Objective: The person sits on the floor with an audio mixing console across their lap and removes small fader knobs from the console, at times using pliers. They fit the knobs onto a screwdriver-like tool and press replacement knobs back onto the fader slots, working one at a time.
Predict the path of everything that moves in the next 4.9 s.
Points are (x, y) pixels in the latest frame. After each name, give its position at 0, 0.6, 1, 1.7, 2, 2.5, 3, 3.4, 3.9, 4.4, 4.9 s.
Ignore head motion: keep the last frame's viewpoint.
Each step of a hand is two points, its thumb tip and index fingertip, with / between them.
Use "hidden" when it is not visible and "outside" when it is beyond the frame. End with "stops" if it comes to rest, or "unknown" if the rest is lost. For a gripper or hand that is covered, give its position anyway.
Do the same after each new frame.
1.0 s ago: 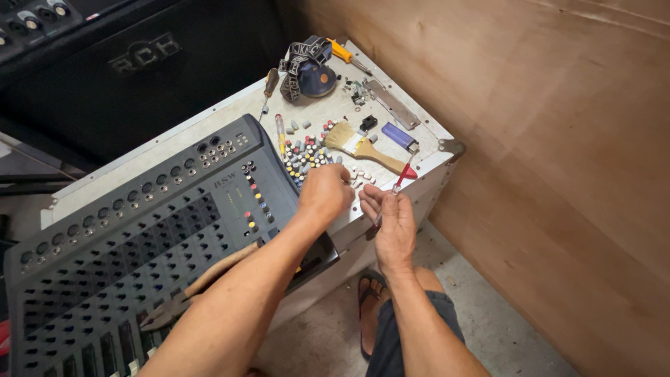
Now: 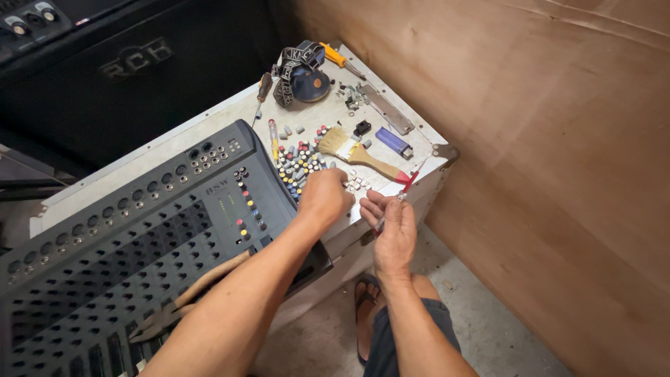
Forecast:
red and clear tester screwdriver: (401, 197) (400, 196) (402, 195) (380, 239) (303, 295) (240, 326) (271, 338) (259, 340) (301, 329) (307, 319) (318, 325)
left hand: (346, 196)/(344, 180) (350, 194)/(348, 170) (351, 194)/(348, 183) (250, 337)/(256, 324) (216, 360)/(225, 348) (216, 342)/(229, 342) (253, 359)/(261, 334) (248, 355)/(256, 332) (305, 339)/(307, 319) (310, 340)/(310, 318) (312, 342)/(310, 322)
right hand: (397, 200)/(382, 200) (397, 198)/(382, 197) (396, 196)/(384, 194) (375, 249)/(378, 250) (306, 305)/(309, 295) (267, 332)/(270, 320) (284, 345)/(281, 329) (269, 352)/(267, 338) (301, 344)/(299, 326) (308, 339)/(311, 320) (310, 342)/(317, 327)

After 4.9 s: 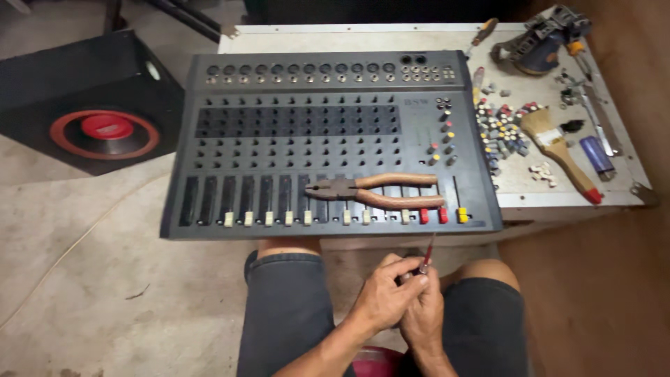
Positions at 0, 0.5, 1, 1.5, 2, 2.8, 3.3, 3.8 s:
red and clear tester screwdriver: (423, 269) (410, 262) (396, 257) (380, 264) (384, 269) (375, 278) stops
left hand: (424, 280)/(421, 263) (415, 272)/(409, 257) (402, 260)/(407, 258) (384, 258)/(389, 263) (386, 268)/(392, 268) (378, 274)/(381, 283) (337, 246)/(355, 249) (299, 230)/(306, 227)
right hand: (402, 277)/(410, 270) (394, 276)/(399, 265) (398, 280)/(403, 265) outside unknown

